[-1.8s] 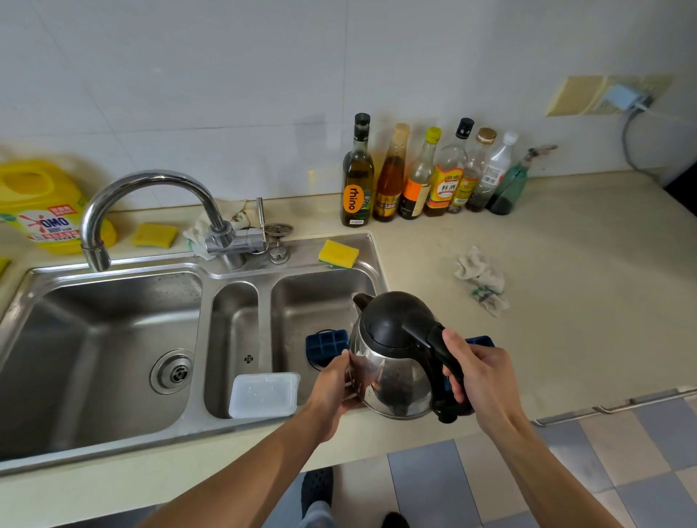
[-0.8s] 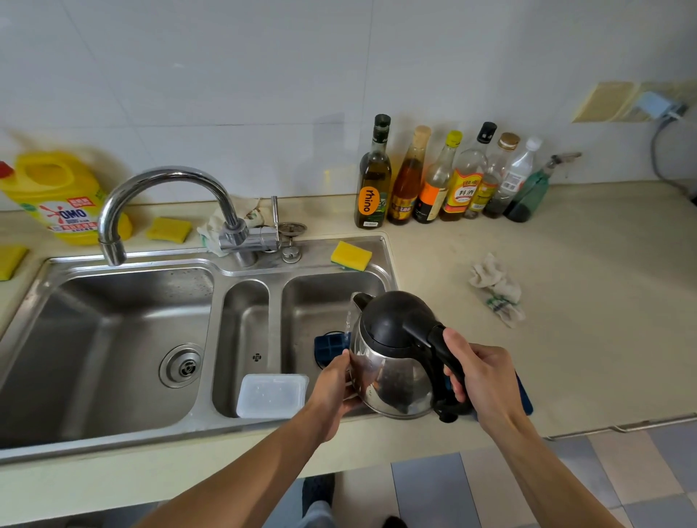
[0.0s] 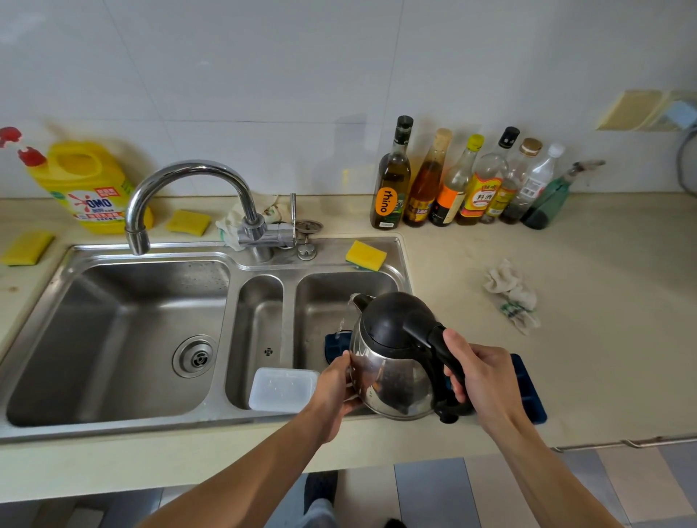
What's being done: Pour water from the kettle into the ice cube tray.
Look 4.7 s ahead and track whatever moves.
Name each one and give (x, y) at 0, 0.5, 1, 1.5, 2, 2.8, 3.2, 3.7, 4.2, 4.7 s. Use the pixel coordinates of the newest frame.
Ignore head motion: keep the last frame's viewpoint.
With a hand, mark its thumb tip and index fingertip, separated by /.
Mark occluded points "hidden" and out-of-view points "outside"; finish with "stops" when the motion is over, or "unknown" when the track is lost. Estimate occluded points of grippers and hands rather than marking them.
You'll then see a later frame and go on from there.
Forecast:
steel kettle with black lid and handle: (399, 355) (405, 355) (420, 335) (448, 286) (465, 256) stops
clear plastic tray lid: (283, 389) (283, 389) (283, 389) (283, 389) (283, 389) (283, 389) (288, 388) (287, 379) (308, 351) (348, 340)
left hand: (346, 357)/(364, 366) (352, 354)/(371, 364) (369, 322)/(386, 336) (434, 280)/(427, 277) (457, 252)/(449, 244) (264, 357)/(263, 362) (252, 394)/(251, 413) (256, 375)/(253, 379) (282, 350)/(277, 350) (327, 340)/(325, 339)
right hand: (445, 331)/(445, 374) (452, 331)/(452, 376) (477, 315)/(465, 355) (503, 271)/(481, 299) (514, 247)/(494, 274) (330, 361)/(338, 365) (311, 397)/(317, 401) (310, 379)/(316, 382) (334, 350)/(336, 350) (370, 335)/(371, 334)

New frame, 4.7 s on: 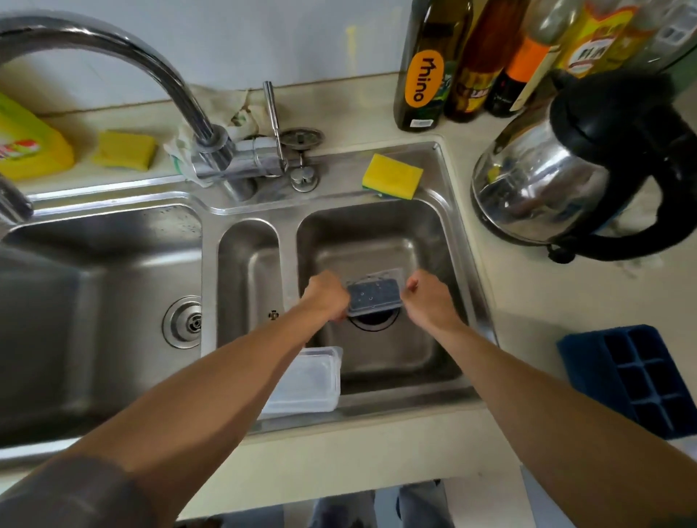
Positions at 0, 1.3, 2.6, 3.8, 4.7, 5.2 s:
blue ice cube tray: (372, 296) (373, 299) (402, 281) (443, 266) (499, 252) (445, 191)
clear plastic tray lid: (374, 293) (373, 300) (397, 272) (427, 260) (473, 248) (424, 193)
left hand: (347, 301)/(344, 299) (341, 303)/(344, 299) (374, 215)/(363, 251) (419, 195)/(408, 233) (495, 187)/(474, 241) (450, 133)/(437, 167)
right hand: (404, 289)/(406, 289) (400, 300)/(396, 312) (418, 214)/(434, 279) (445, 186)/(448, 226) (500, 122)/(487, 200) (456, 172)/(440, 176)

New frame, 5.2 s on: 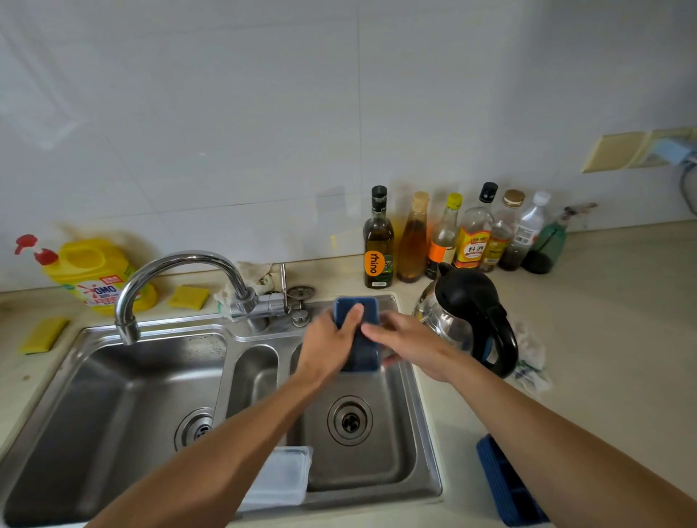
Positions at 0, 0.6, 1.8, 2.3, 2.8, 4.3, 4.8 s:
blue ice cube tray: (357, 334) (359, 317) (369, 315) (368, 357) (361, 338) (446, 331) (615, 390)
clear plastic tray lid: (357, 333) (359, 316) (369, 314) (368, 356) (361, 337) (446, 330) (616, 389)
left hand: (359, 306)/(357, 321) (363, 291)/(348, 281) (358, 338)/(360, 326) (345, 348)/(355, 361) (338, 335)/(343, 346) (456, 357)/(451, 352) (541, 398)/(534, 401)
right hand: (360, 325)/(360, 325) (358, 349)/(350, 319) (372, 341)/(367, 325) (367, 319)/(372, 339) (372, 310)/(373, 329) (467, 345)/(464, 326) (648, 406)/(640, 400)

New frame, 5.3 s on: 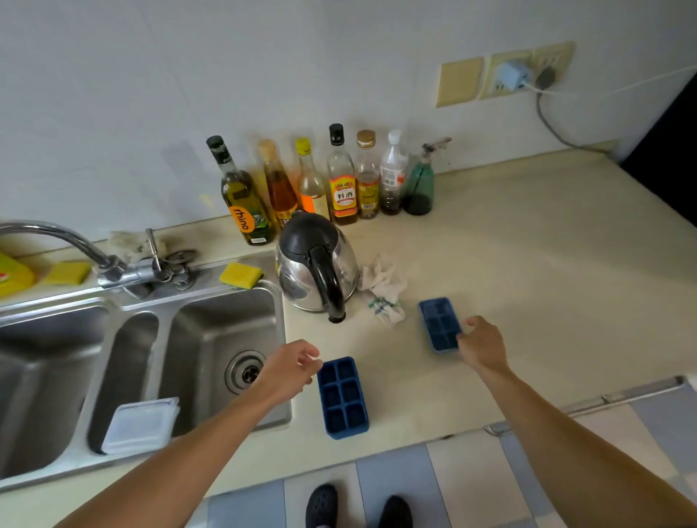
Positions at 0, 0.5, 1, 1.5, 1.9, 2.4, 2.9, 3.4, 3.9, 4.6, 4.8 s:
steel kettle with black lid and handle: (315, 261) (315, 261) (315, 261) (315, 261) (315, 261) (315, 261) (315, 261) (315, 261) (311, 262) (271, 304) (249, 335)
blue ice cube tray: (343, 396) (343, 394) (345, 384) (265, 364) (220, 353) (239, 366) (235, 371) stops
left hand: (319, 360)/(318, 356) (312, 369)/(318, 369) (316, 360)/(318, 362) (229, 363)/(237, 366) (194, 362)/(202, 363) (218, 371)/(222, 376) (212, 353)/(218, 356) (212, 336)/(218, 340) (220, 332)/(227, 336) (208, 338)/(217, 343) (198, 356)/(210, 360)
right hand: (464, 337)/(467, 325) (378, 363)/(376, 367) (375, 389)/(365, 385) (286, 342)/(284, 334) (244, 347)/(231, 339) (256, 365)/(259, 356) (243, 344)/(251, 334) (292, 258)/(307, 254) (319, 249)/(313, 279) (263, 302)/(257, 336) (248, 328)/(240, 367)

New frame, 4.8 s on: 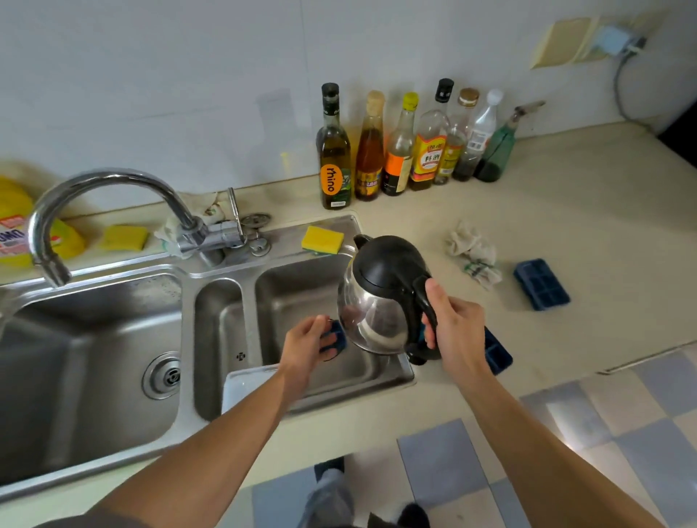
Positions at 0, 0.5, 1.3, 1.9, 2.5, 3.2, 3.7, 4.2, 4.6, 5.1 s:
steel kettle with black lid and handle: (384, 294) (367, 349) (368, 344) (372, 346) (375, 351) (384, 349) (387, 346) (387, 342) stops
left hand: (324, 319)/(334, 322) (314, 364)/(333, 372) (323, 361)/(341, 367) (329, 366)/(343, 368) (333, 373)/(344, 371) (342, 366)/(354, 368) (340, 360)/(358, 365) (336, 355)/(354, 357) stops
right hand: (429, 281)/(422, 321) (412, 331)/(418, 378) (401, 317)/(411, 362) (406, 319)/(416, 365) (411, 326)/(423, 371) (424, 321)/(434, 370) (427, 317)/(435, 365) (427, 313)/(437, 360) (428, 311)/(438, 357) (420, 309)/(434, 356)

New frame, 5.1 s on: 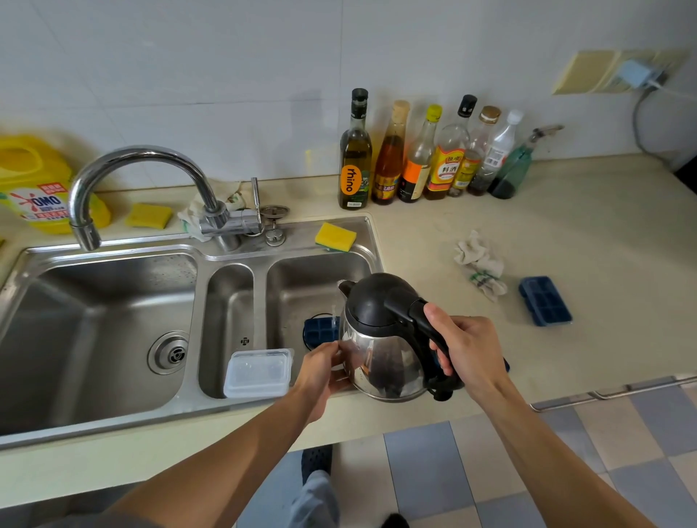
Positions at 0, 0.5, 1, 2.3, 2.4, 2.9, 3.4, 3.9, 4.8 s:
steel kettle with black lid and handle: (387, 335) (388, 320) (411, 263) (434, 235) stops
clear plastic tray lid: (258, 372) (258, 372) (258, 372) (258, 372) (258, 372) (258, 370) (260, 369) (299, 299) (325, 327)
left hand: (339, 346)/(355, 349) (339, 328)/(357, 332) (367, 254)/(377, 248) (248, 326)/(253, 336) (236, 343)/(239, 345) (224, 371)/(231, 382) (223, 367)/(228, 360) (269, 305)/(272, 292) (303, 325)/(302, 323)
right hand: (425, 303)/(434, 348) (437, 290)/(434, 335) (459, 240)/(443, 270) (339, 321)/(346, 327) (318, 345)/(326, 350) (281, 372)/(289, 377) (284, 367)/(290, 373) (328, 310)/(326, 310) (346, 333)/(346, 331)

